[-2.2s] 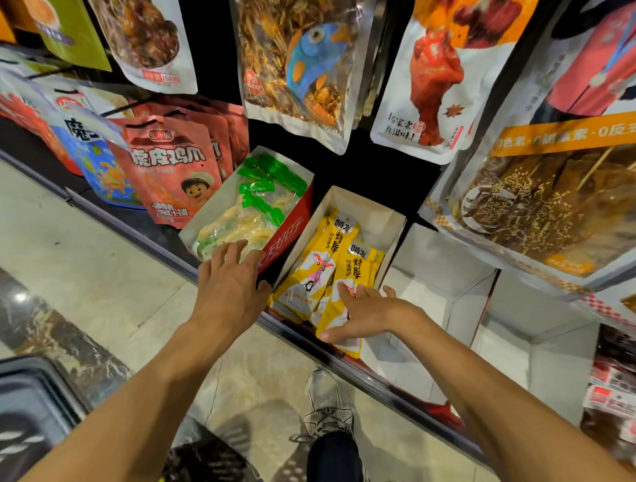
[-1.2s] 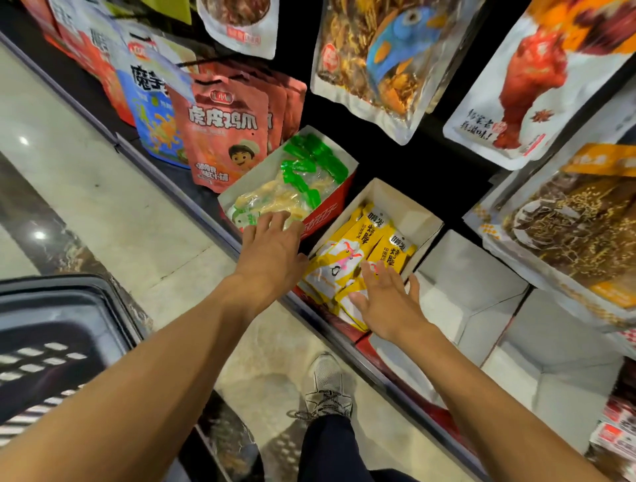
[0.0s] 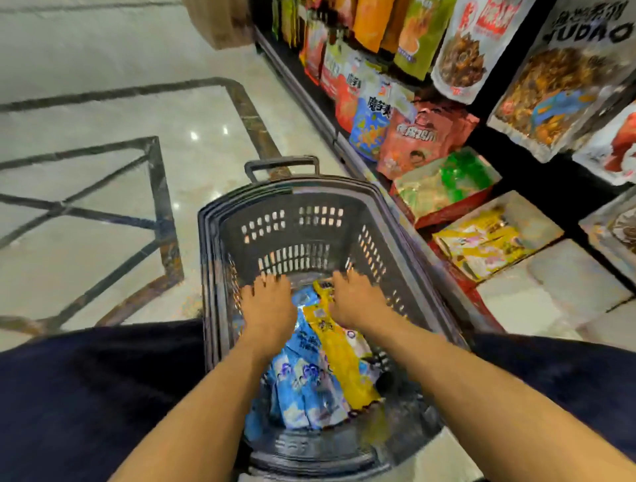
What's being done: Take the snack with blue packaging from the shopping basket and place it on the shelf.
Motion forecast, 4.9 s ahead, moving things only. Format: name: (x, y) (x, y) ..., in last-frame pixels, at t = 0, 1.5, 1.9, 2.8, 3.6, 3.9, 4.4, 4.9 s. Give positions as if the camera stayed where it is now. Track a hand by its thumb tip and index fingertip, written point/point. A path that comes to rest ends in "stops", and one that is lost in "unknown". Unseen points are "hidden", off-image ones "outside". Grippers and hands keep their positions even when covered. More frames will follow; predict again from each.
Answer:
yellow snack packet: (336, 353) (287, 316) (274, 313) (419, 180) (466, 228) stops
yellow snack packet: (354, 340) (328, 311) (329, 322) (496, 223) (491, 249) stops
left hand: (291, 300)/(282, 277) (292, 331)/(265, 325) (277, 330)/(261, 324) (423, 190)/(413, 187) (452, 239)/(468, 224) (449, 243)/(466, 231) (449, 195)/(453, 180) (285, 287)/(273, 263)
right hand: (329, 299)/(339, 270) (321, 315)/(337, 310) (321, 328)/(330, 311) (474, 208)/(484, 211) (475, 244)/(485, 240) (470, 245)/(492, 235) (490, 216)/(508, 195) (341, 283)/(346, 250)

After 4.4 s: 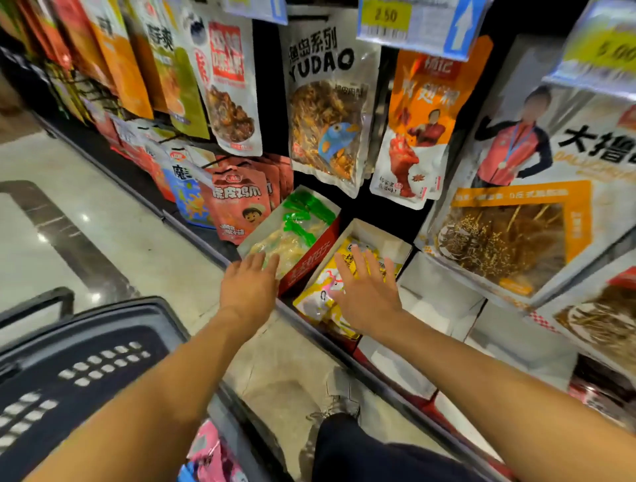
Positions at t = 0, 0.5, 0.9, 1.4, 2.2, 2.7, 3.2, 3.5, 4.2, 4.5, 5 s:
left hand: (275, 273)/(275, 249) outside outside outside outside outside outside outside outside outside outside
right hand: (331, 284)/(340, 247) outside outside outside outside outside outside outside outside outside outside

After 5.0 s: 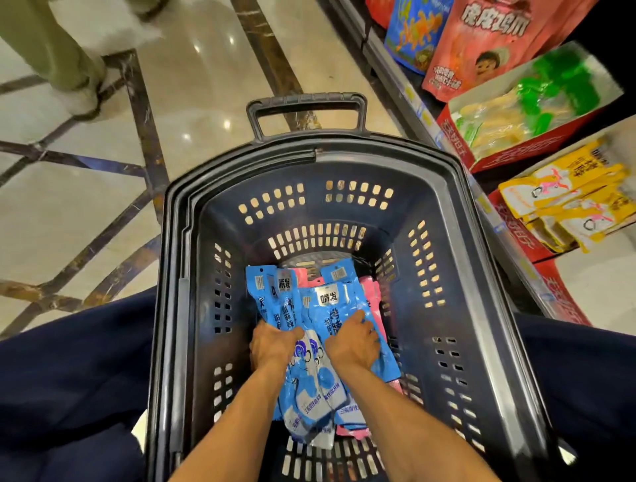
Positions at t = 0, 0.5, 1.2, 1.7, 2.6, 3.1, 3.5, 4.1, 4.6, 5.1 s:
bunch of blue snack packets: (293, 348) (287, 338) (566, 190) (527, 217) (558, 249) (554, 252) (552, 261) (545, 231) (543, 241) (615, 273)
blue snack packet: (340, 348) (350, 335) outside (616, 251) (600, 269) stops
left hand: (302, 328)/(289, 328) (299, 325)/(288, 320) outside (591, 198)/(582, 194) outside (633, 236)/(626, 229) (630, 236)/(622, 231) (610, 226)/(610, 221) (606, 217)/(597, 220) outside/(630, 210)
right hand: (333, 341)/(361, 318) (334, 316)/(349, 296) outside outside outside (614, 302)/outside (623, 292)/outside outside outside outside

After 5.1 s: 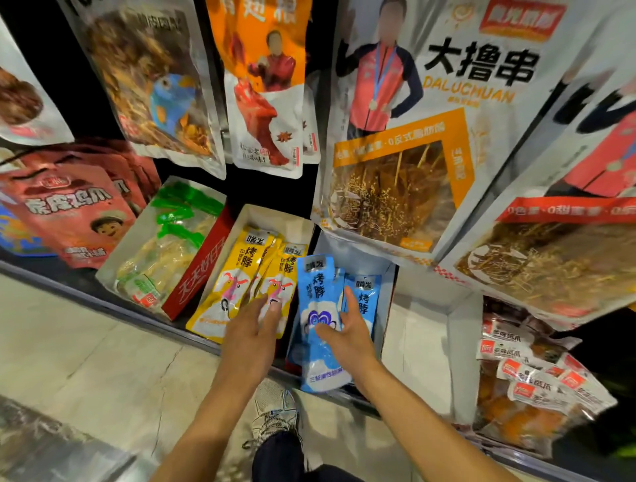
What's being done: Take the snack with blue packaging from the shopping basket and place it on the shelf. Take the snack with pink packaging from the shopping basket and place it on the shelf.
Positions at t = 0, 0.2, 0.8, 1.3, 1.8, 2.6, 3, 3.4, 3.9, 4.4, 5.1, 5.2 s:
bunch of blue snack packets: (321, 323) (347, 315) (355, 320) (343, 351) stops
bunch of blue snack packets: hidden hidden hidden outside outside outside outside outside hidden hidden (232, 368) (224, 373)
blue snack packet: hidden hidden hidden hidden outside outside outside outside outside (195, 431) (325, 305) (318, 308)
pink snack packet: hidden hidden hidden hidden outside outside outside outside outside outside (266, 326) (261, 334)
left hand: (280, 299)/(271, 292) (277, 306)/(263, 291) (280, 309)/(271, 298) (119, 315)/(81, 288) outside outside outside outside outside unknown
right hand: (320, 324)/(339, 285) (343, 314)/(360, 276) (346, 344)/(362, 315) (299, 277)/(314, 242) outside outside outside outside outside (182, 459)/(185, 444) (325, 323)/(339, 314) (310, 320)/(338, 299)

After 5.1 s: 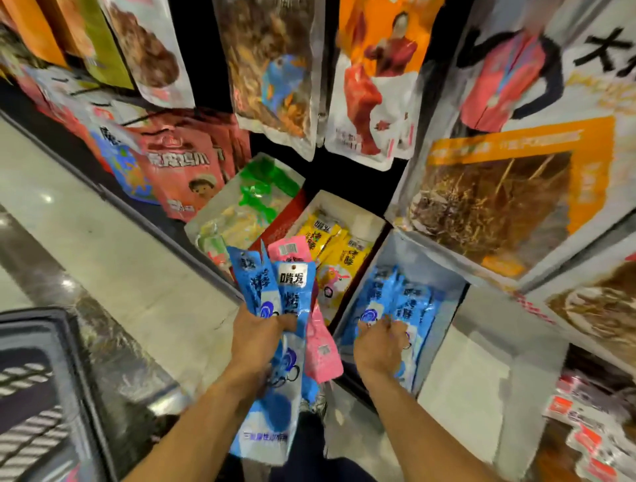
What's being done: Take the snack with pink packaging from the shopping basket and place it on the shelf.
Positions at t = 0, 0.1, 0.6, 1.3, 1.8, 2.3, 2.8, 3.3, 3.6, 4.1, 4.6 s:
bunch of blue snack packets: (272, 343) (264, 346) (285, 352) (344, 341) (341, 350) (324, 307) (304, 296) (314, 298) (320, 296) (316, 313) (301, 304)
pink snack packet: (312, 313) (305, 319) (345, 323) (440, 351) (441, 370) (440, 359) stops
blue snack packet: hidden hidden hidden hidden hidden (348, 354) (392, 334) (399, 342) (400, 316) stops
left hand: (295, 328)/(288, 305) (287, 332)/(283, 310) (312, 337)/(304, 318) (377, 338)/(367, 312) (373, 345)/(365, 320) (362, 318)/(355, 296) (327, 314)/(320, 293) (336, 316)/(325, 293) (341, 305)/(337, 293) (347, 318)/(339, 317) (315, 294)/(321, 282)
right hand: (366, 328)/(381, 324) (352, 321)/(385, 309) (339, 334)/(340, 331) (433, 357)/(436, 347) (435, 370)/(453, 356) (338, 360)/(356, 324) (393, 313)/(435, 295) (400, 344)/(403, 315) (360, 314)/(358, 301) (346, 345)/(349, 325) (387, 334)/(386, 337)

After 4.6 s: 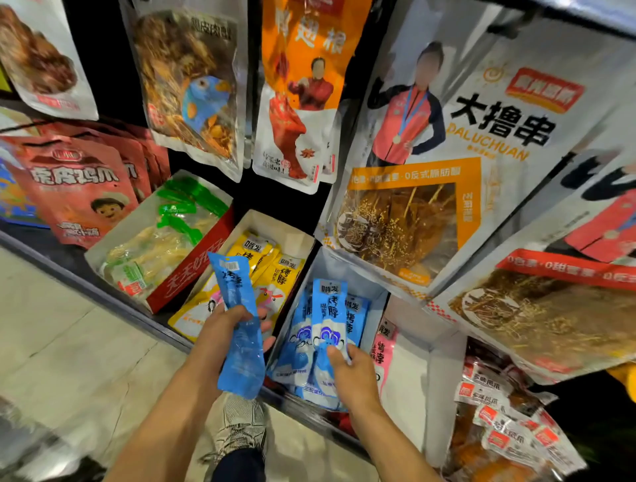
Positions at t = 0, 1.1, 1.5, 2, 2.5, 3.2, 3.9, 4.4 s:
bunch of blue snack packets: (240, 326) (282, 332) (334, 340) (345, 348) (323, 372) stops
blue snack packet: (328, 338) (301, 337) stops
left hand: (254, 315)/(261, 302) (272, 324)/(271, 322) (265, 322)/(263, 311) (262, 328)/(253, 310) outside outside outside outside
right hand: (328, 347)/(328, 351) (275, 348)/(301, 309) (328, 359)/(347, 321) (333, 354)/(355, 329) (170, 271)/(189, 194) outside outside outside

